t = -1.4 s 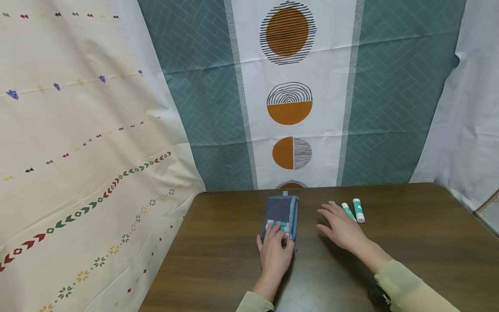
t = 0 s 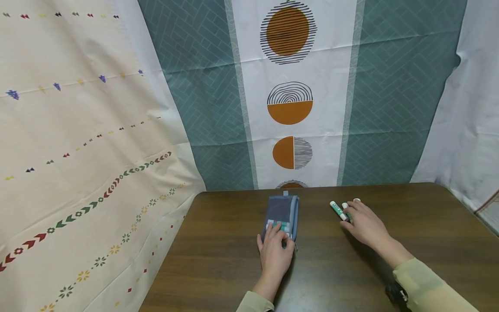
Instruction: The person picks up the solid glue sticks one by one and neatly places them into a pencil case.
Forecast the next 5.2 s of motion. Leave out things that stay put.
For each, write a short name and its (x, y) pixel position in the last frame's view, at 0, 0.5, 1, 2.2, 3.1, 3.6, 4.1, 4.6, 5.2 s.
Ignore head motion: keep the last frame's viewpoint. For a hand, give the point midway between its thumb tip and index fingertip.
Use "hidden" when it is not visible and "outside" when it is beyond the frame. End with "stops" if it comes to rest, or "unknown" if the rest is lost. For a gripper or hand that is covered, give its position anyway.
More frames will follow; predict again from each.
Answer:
green and white glue stick: (338, 211) (337, 211) (334, 211) (325, 209) (311, 213) (302, 214) (294, 216) (289, 218) (283, 219)
right hand: (341, 220) (341, 220) (340, 225) (335, 216) (319, 217) (310, 219) (302, 221) (297, 222) (293, 221)

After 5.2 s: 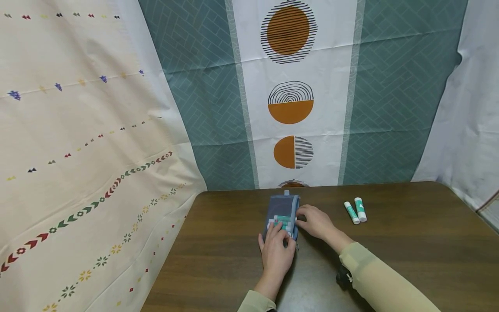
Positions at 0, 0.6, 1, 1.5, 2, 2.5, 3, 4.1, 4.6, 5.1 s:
right hand: (294, 221) (294, 221) (292, 220) (292, 219) (293, 220) (297, 221) (308, 218) (340, 211) (352, 211) (359, 213)

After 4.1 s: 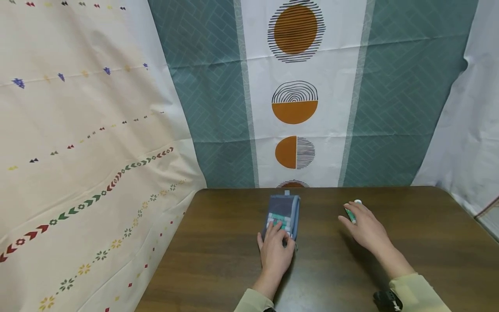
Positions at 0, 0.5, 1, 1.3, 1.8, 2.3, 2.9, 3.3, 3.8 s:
right hand: (340, 213) (352, 213) (359, 215) (359, 217) (360, 218) (365, 218) (368, 223) stops

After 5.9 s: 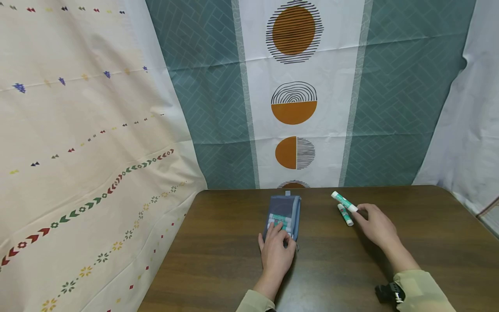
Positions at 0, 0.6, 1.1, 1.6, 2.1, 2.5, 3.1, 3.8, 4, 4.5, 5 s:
thicker green and white glue stick: (345, 202) (328, 203) (315, 208) (310, 210) (301, 213) (295, 214) (288, 213) (283, 213) stops
right hand: (355, 211) (339, 212) (325, 215) (321, 218) (311, 219) (305, 219) (298, 217) stops

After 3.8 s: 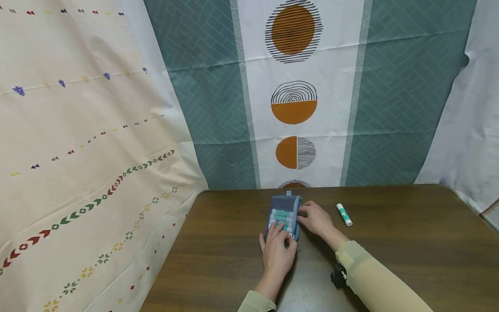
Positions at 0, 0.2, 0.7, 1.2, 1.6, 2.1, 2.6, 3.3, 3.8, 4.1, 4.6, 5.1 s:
right hand: (295, 216) (295, 216) (295, 216) (296, 215) (298, 213) (313, 208) (330, 210) (344, 221) (348, 226) stops

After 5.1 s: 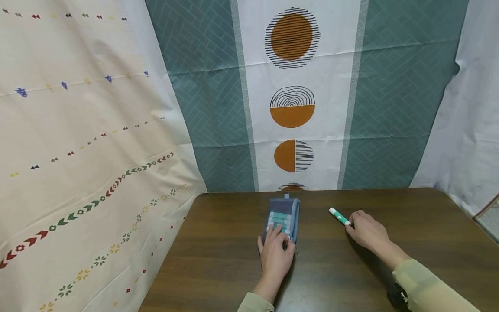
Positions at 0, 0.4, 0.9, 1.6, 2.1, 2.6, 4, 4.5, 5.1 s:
green and white glue stick: (339, 217) (339, 217) (337, 212) (322, 212) (314, 212) (308, 211) (289, 211) (286, 211) (283, 211)
right hand: (348, 227) (349, 227) (346, 225) (331, 222) (323, 220) (315, 218) (297, 215) stops

